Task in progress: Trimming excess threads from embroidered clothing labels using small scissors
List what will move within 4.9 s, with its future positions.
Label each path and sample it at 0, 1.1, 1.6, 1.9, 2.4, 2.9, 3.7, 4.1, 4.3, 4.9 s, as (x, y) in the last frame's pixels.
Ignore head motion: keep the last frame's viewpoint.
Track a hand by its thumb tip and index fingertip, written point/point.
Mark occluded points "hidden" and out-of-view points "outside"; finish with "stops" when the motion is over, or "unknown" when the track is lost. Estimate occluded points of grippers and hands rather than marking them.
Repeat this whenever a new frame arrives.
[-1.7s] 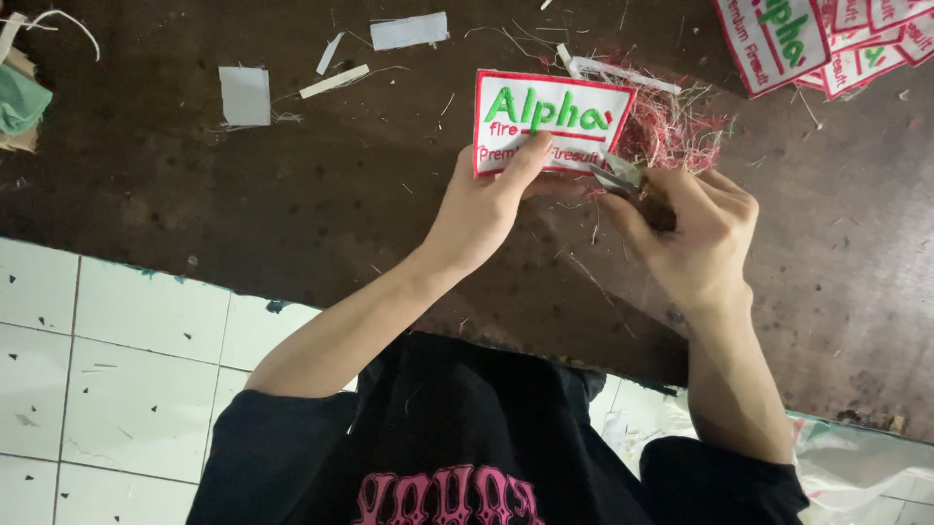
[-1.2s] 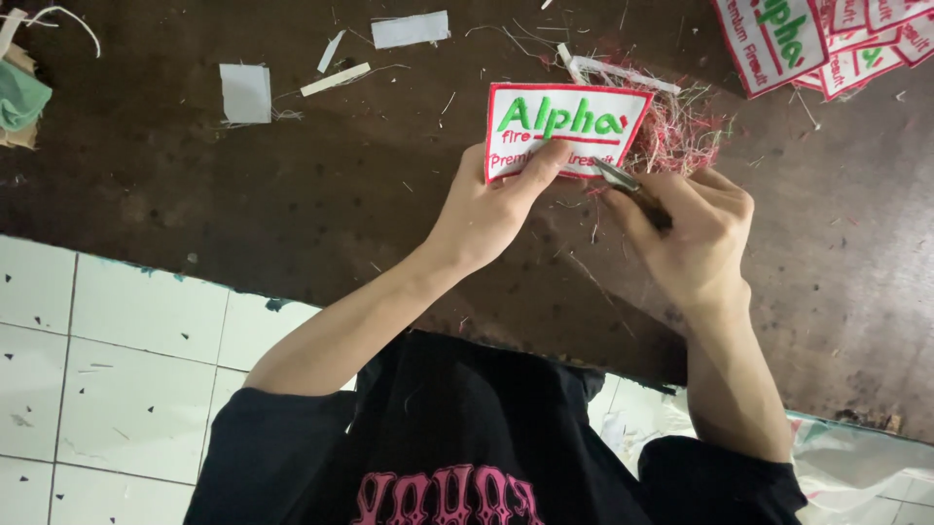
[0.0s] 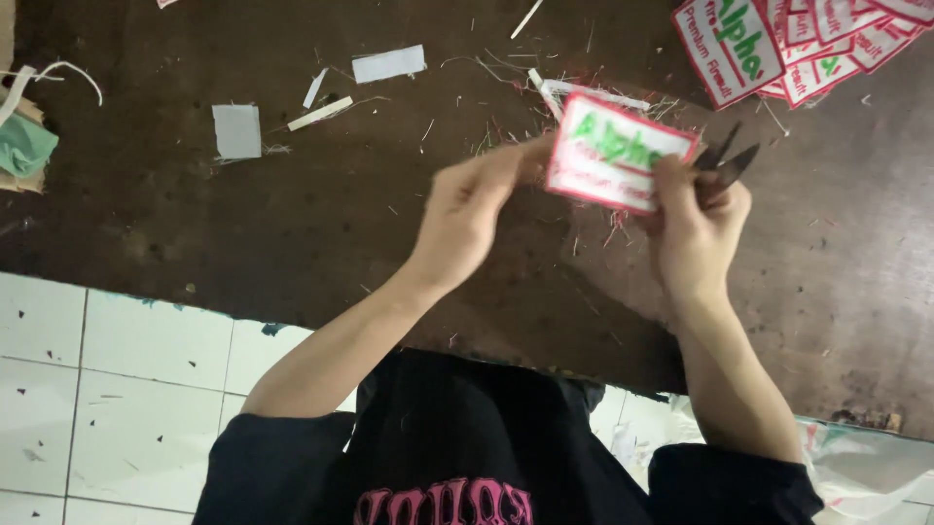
red-bordered Alpha embroidered label: (620, 155) (615, 167) (605, 166) (607, 165) (601, 169) (563, 191) (571, 160) stops
small thread snips: (719, 171) (634, 193) (601, 188) (601, 189) (680, 170) (645, 208) (601, 200) (586, 197) (580, 196) (584, 188)
left hand: (523, 150)/(568, 152) (546, 183)/(551, 172) (544, 176)/(558, 180) (549, 179)/(562, 183) (536, 175)/(544, 179) (568, 209)/(564, 164) (535, 166)/(558, 167) (534, 178)/(549, 172) (526, 170)/(543, 160) (547, 182)/(551, 182)
right hand: (662, 162)/(657, 200) (598, 185)/(650, 146) (576, 198)/(618, 182) (579, 197)/(611, 181) (666, 182)/(690, 166) (608, 196)/(649, 229) (574, 210)/(608, 194) (558, 214)/(592, 190) (555, 214)/(586, 188) (571, 208)/(586, 204)

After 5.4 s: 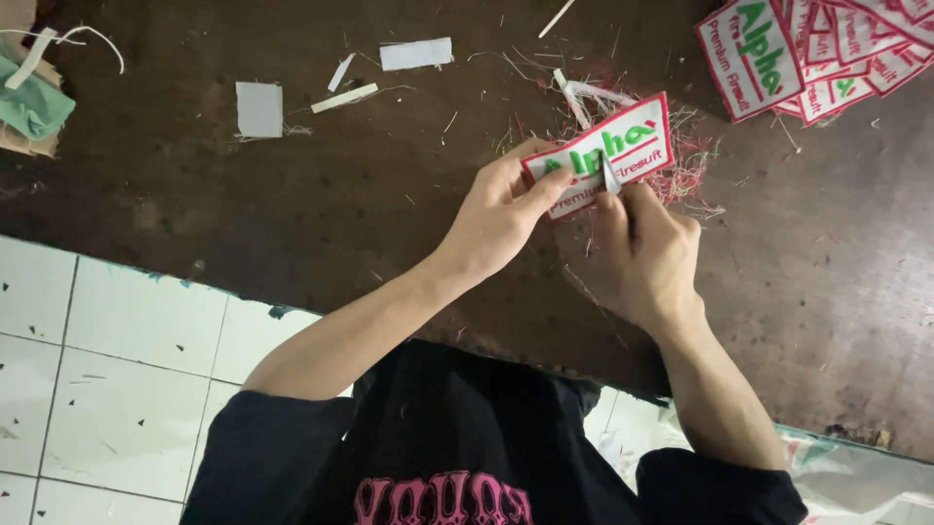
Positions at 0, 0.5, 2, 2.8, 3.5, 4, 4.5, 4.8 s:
red-bordered Alpha embroidered label: (601, 156) (600, 154) (599, 159) (582, 162) (587, 165) (576, 160) (579, 167) (578, 176)
small thread snips: (614, 187) (597, 195) (630, 182) (617, 192) stops
left hand: (579, 176)/(588, 176) (572, 175)/(593, 167) (578, 189)/(591, 159) (567, 186)/(574, 160) (568, 184)/(583, 164) (563, 175)/(584, 146) (568, 185)/(589, 153) (570, 190)/(597, 158)
right hand: (603, 199)/(608, 218) (578, 217)/(610, 223) (608, 201)/(634, 212) (584, 217)/(624, 214) (596, 218)/(621, 231) (602, 210)/(628, 226) (600, 208)/(628, 217) (614, 206)/(613, 232)

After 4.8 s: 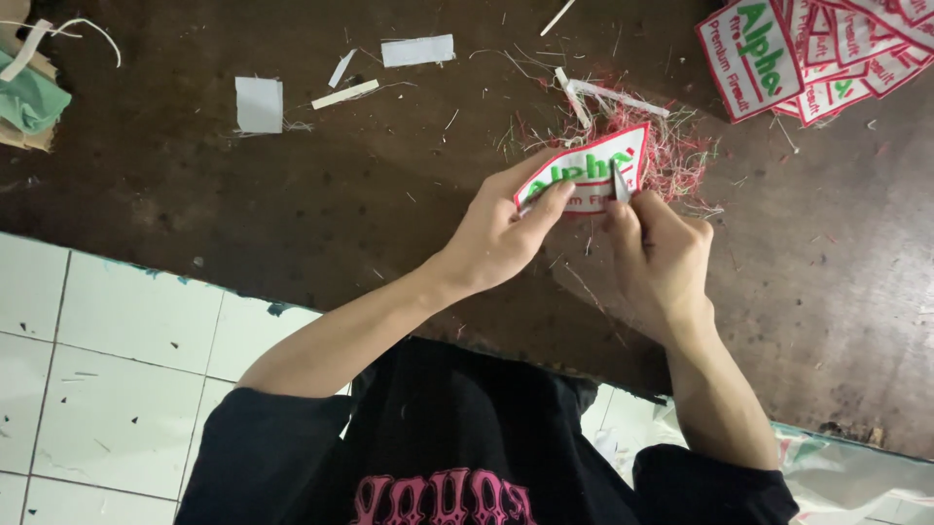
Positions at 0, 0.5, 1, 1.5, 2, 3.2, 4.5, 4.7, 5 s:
red-bordered Alpha embroidered label: (584, 174) (586, 171) (583, 215) outside outside outside hidden hidden hidden
small thread snips: (623, 193) (629, 191) (622, 222) outside (713, 183) (731, 154) (642, 186) stops
red-bordered Alpha embroidered label: hidden hidden outside outside outside (681, 171) (628, 186) (626, 189) (630, 198)
left hand: (573, 188)/(600, 156) (576, 183)/(601, 154) (597, 222)/(593, 201) (491, 156)/(504, 145) (354, 1)/outside (624, 191)/(657, 163) (604, 152)/(604, 163) (602, 155)/(599, 171) (604, 161)/(602, 186)
right hand: (615, 204)/(614, 230) (621, 206)/(626, 228) (607, 219)/(625, 232) outside (711, 182)/(720, 143) (670, 168)/(675, 142) (622, 196)/(659, 178) (621, 194)/(660, 182) (620, 191)/(658, 188)

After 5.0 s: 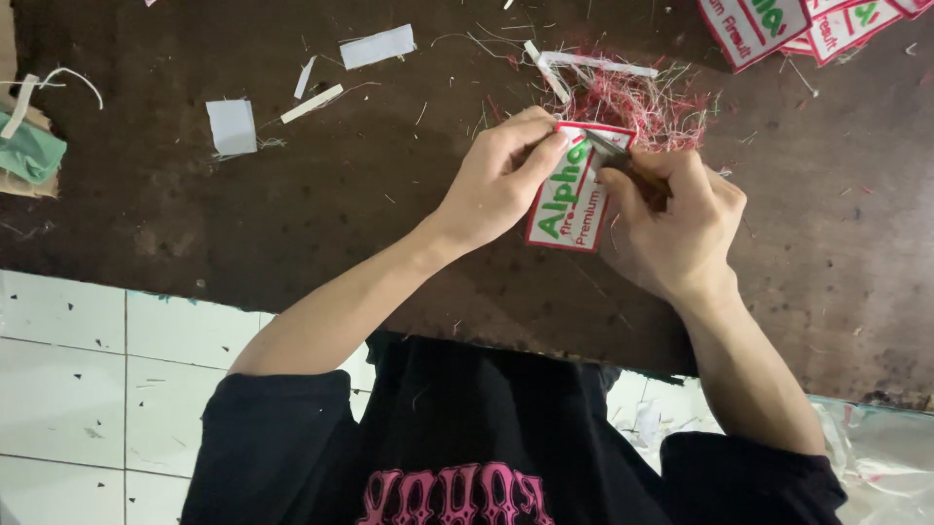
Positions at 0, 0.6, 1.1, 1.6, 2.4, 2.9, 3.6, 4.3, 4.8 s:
small thread snips: (622, 159) (676, 144) (641, 139) (634, 136) (714, 133) (669, 155) (621, 140) (601, 144) (613, 141)
red-bordered Alpha embroidered label: (578, 187) (560, 193) (552, 166) (571, 167) (602, 134) (621, 118) (605, 119) (596, 111) (603, 114)
left hand: (567, 142)/(574, 167) (585, 161)/(594, 170) (560, 125)/(553, 152) (583, 125)/(567, 156) (568, 136)/(592, 120) (576, 127)/(604, 106) (546, 109)/(573, 111) (553, 112)/(590, 110) (549, 106)/(582, 101)
right hand: (601, 167)/(641, 160) (648, 136)/(651, 174) (623, 153)/(650, 137) (621, 146)/(645, 154) (658, 126)/(654, 149) (655, 139)/(671, 163) (599, 152)/(645, 115) (585, 166)/(627, 133) (604, 162)/(639, 136)

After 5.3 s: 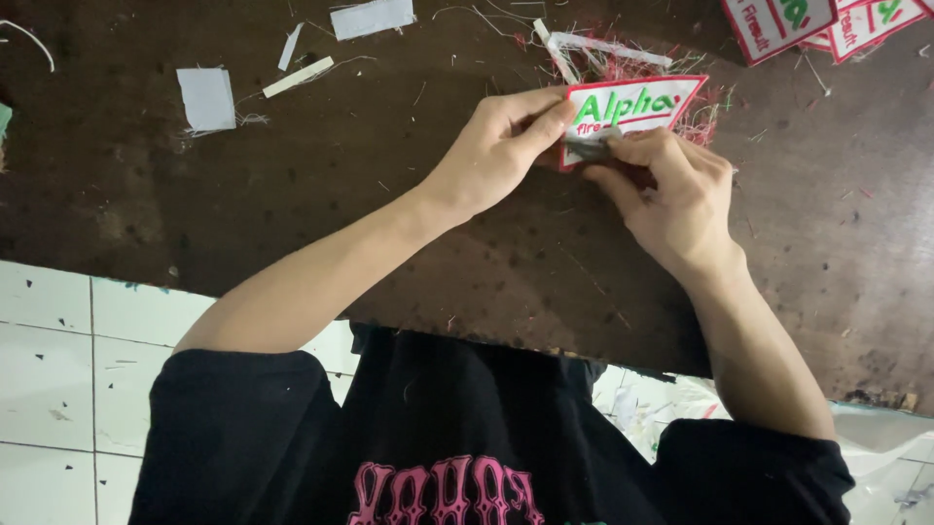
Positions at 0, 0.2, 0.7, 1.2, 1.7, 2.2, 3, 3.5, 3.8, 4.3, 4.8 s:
small thread snips: (604, 150) (606, 154) (615, 145) (637, 135) (622, 135) (634, 134) (632, 134) (640, 128) (641, 134) (666, 130) (643, 123)
red-bordered Alpha embroidered label: (628, 120) (631, 117) (635, 122) (626, 113) (627, 119) (628, 105) (632, 110) (619, 125) (603, 144) (611, 118) (615, 143)
left hand: (573, 108)/(597, 111) (573, 104)/(602, 103) (577, 112)/(598, 132) (563, 93)/(593, 97) (578, 120)/(604, 122) (573, 105)/(598, 92) (586, 126)/(603, 112) (581, 124)/(604, 107) (580, 110)/(573, 151) (575, 98)/(595, 98) (595, 136)/(597, 161)
right hand: (588, 166)/(624, 155) (584, 171)/(627, 145) (598, 163)/(641, 145) (617, 149)/(664, 141) (610, 156)/(650, 140) (614, 152)/(664, 133) (613, 147)/(662, 144) (625, 143)/(669, 122) (620, 140)/(661, 120) (635, 146)/(695, 128) (637, 134)/(658, 119)

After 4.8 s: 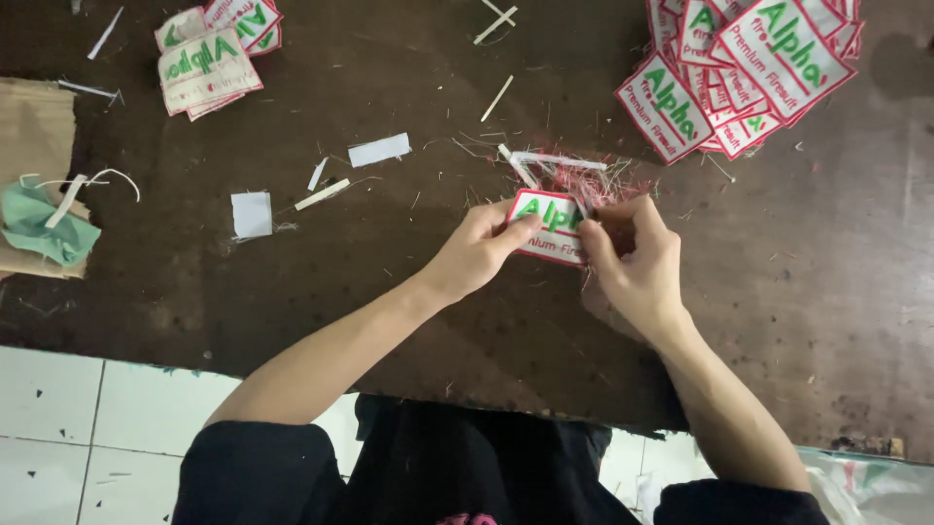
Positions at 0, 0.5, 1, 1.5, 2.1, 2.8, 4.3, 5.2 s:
small thread snips: (588, 213) (596, 206) (590, 227) (587, 223) (586, 214) (595, 217) (597, 239) (678, 193)
red-bordered Alpha embroidered label: (562, 229) (557, 225) (551, 213) (553, 215) (563, 197) (562, 201) (559, 231) (559, 213)
left hand: (546, 225)/(551, 242) (537, 218)/(556, 216) (523, 196)/(557, 200) (541, 199)/(566, 211) (534, 208)/(551, 194) (536, 200)/(561, 197) (542, 225)/(543, 253) (532, 206)/(547, 212)
right hand: (584, 221)/(599, 210) (591, 219)/(618, 212) (575, 235)/(604, 217) (576, 239)/(599, 217) (576, 226)/(611, 206) (575, 225)/(610, 204) (584, 226)/(586, 219) (661, 197)/(663, 195)

